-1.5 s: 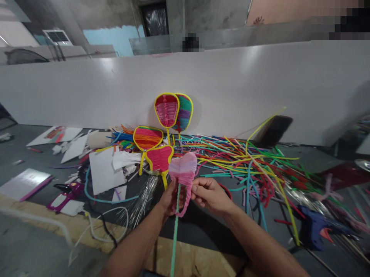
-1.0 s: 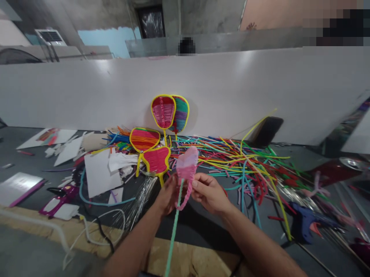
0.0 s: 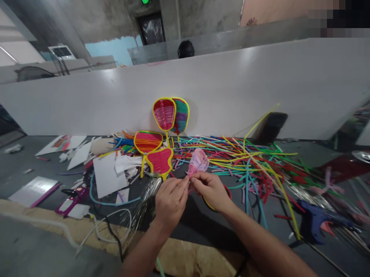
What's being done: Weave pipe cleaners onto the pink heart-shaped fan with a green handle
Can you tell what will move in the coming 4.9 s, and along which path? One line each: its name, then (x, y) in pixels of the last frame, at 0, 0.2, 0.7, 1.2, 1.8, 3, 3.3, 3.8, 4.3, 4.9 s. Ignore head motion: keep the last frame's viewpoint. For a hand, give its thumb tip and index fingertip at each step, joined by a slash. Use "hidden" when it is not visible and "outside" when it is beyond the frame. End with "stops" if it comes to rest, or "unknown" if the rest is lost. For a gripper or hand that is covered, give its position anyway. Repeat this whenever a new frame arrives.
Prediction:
pink heart-shaped fan with green handle: (197, 165) (198, 166) (196, 163) (190, 168) (182, 169) (180, 170) (180, 170) (181, 170) (183, 185) (189, 172)
left hand: (185, 185)/(191, 177) (186, 185)/(192, 176) (184, 181)/(187, 174) (174, 177)/(172, 172) (172, 174)/(173, 179) (170, 175)/(173, 178) (171, 176)/(173, 180) (171, 176)/(171, 182) unknown
right hand: (191, 178)/(190, 186) (191, 178)/(190, 185) (193, 176)/(189, 179) (208, 161)/(206, 155) (198, 172)/(195, 169) (192, 176)/(192, 183) (196, 170)/(196, 178) (203, 165)/(198, 168) (197, 173)/(194, 169) (201, 166)/(198, 162)

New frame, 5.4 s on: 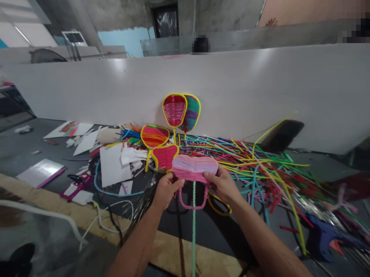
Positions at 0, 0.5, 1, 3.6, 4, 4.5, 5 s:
left hand: (184, 179)/(184, 175) (179, 176)/(178, 175) (172, 173)/(174, 172) (170, 169)/(172, 170) (178, 175)/(176, 166) stops
right hand: (204, 172)/(205, 159) (197, 183)/(197, 176) (193, 185)/(195, 176) (202, 172)/(200, 173) (205, 176)/(201, 172) (205, 175)/(204, 173) (200, 182)/(199, 174)

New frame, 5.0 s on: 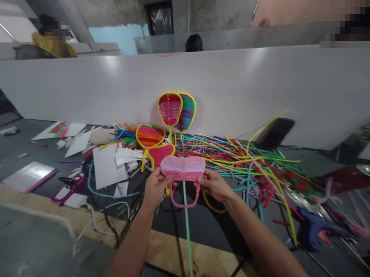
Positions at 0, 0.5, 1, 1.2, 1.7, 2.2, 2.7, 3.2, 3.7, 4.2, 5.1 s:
pink heart-shaped fan with green handle: (183, 171) (184, 171) (183, 170) (185, 167) (188, 162) (185, 168) (186, 173) (185, 172) (183, 171) (183, 171) (187, 168)
left hand: (173, 175)/(170, 168) (168, 171)/(171, 169) (168, 169)/(168, 168) (171, 171)/(171, 172) (177, 177)/(175, 177) (171, 172)/(171, 172) (170, 172)/(169, 174) (169, 172)/(169, 171) (166, 169)/(167, 167) (167, 170)/(168, 169) (179, 179)/(177, 177)
right hand: (196, 180)/(194, 173) (201, 172)/(199, 170) (196, 180)/(193, 177) (196, 180)/(195, 177) (198, 177)/(198, 174) (200, 174)/(198, 173) (202, 170)/(198, 166) (205, 167)/(204, 167) (201, 176)/(198, 172) (205, 169)/(202, 171) (200, 174)/(198, 171)

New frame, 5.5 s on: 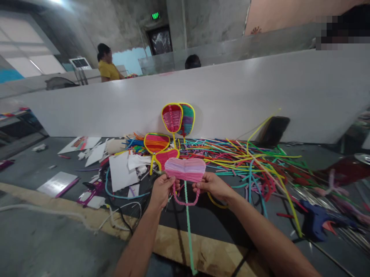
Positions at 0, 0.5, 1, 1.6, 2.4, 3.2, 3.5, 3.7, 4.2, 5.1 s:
pink heart-shaped fan with green handle: (185, 171) (192, 165) (193, 166) (193, 167) (181, 169) (186, 173) (197, 176) (197, 182) stops
scissors with yellow and red handles: (217, 199) (217, 199) (217, 199) (217, 199) (216, 193) (287, 206) (297, 215) (297, 216) (290, 212) (290, 212)
left hand: (177, 176)/(175, 177) (192, 197)/(190, 193) (195, 198)/(192, 194) (193, 193)/(190, 192) (182, 195)/(180, 192) (187, 202)/(188, 199) (201, 205)/(201, 203) (197, 205)/(200, 208) (184, 219)/(186, 208) (183, 216)/(188, 214)
right hand: (195, 185)/(194, 182) (199, 180)/(200, 178) (203, 181)/(202, 183) (198, 189)/(199, 190) (215, 188)/(213, 181) (291, 209)/(294, 203) (309, 220)/(313, 215) (308, 219)/(311, 214) (279, 183)/(275, 181) (243, 139)/(241, 131)

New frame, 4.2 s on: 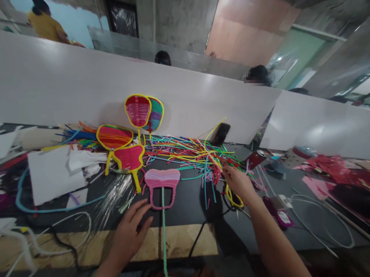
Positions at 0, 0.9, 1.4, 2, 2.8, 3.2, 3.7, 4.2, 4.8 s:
bunch of yellow, red and cream pipe cleaners: hidden hidden (205, 149) (208, 154) (200, 124) (188, 128) (179, 137) stops
left hand: (149, 218)/(151, 206) (147, 217)/(152, 213) (147, 218)/(152, 214) (148, 217)/(151, 212) (147, 214)/(151, 212) (147, 216)/(151, 213) (147, 216)/(152, 213) (146, 216)/(152, 214) (145, 215)/(148, 204)
right hand: (224, 172)/(222, 171) (202, 140)/(202, 133) (180, 161)/(175, 156) (212, 159)/(214, 156) (202, 131)/(202, 133) (194, 139)/(196, 134) (186, 147)/(180, 145) (197, 136)/(194, 136) (230, 156)/(228, 150)

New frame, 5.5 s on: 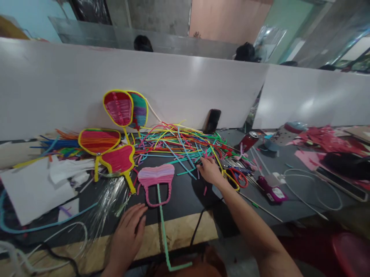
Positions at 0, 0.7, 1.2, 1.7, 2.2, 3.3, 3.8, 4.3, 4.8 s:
teal pipe cleaner: hidden hidden hidden (206, 112) (212, 111) (164, 181) (186, 174) stops
left hand: (143, 218)/(147, 208) (142, 219)/(147, 211) (141, 220)/(148, 212) (141, 220)/(148, 212) (141, 220)/(148, 213) (150, 181)/(156, 180) (134, 176)/(136, 175) (170, 196)/(167, 179) (169, 200)/(167, 180)
right hand: (197, 165)/(195, 158) (193, 156)/(190, 158) (195, 149)/(191, 151) (199, 125)/(200, 128) (208, 131)/(210, 130) (177, 176)/(174, 178) (193, 163)/(191, 162) (203, 159)/(200, 156) (192, 151)/(189, 148)

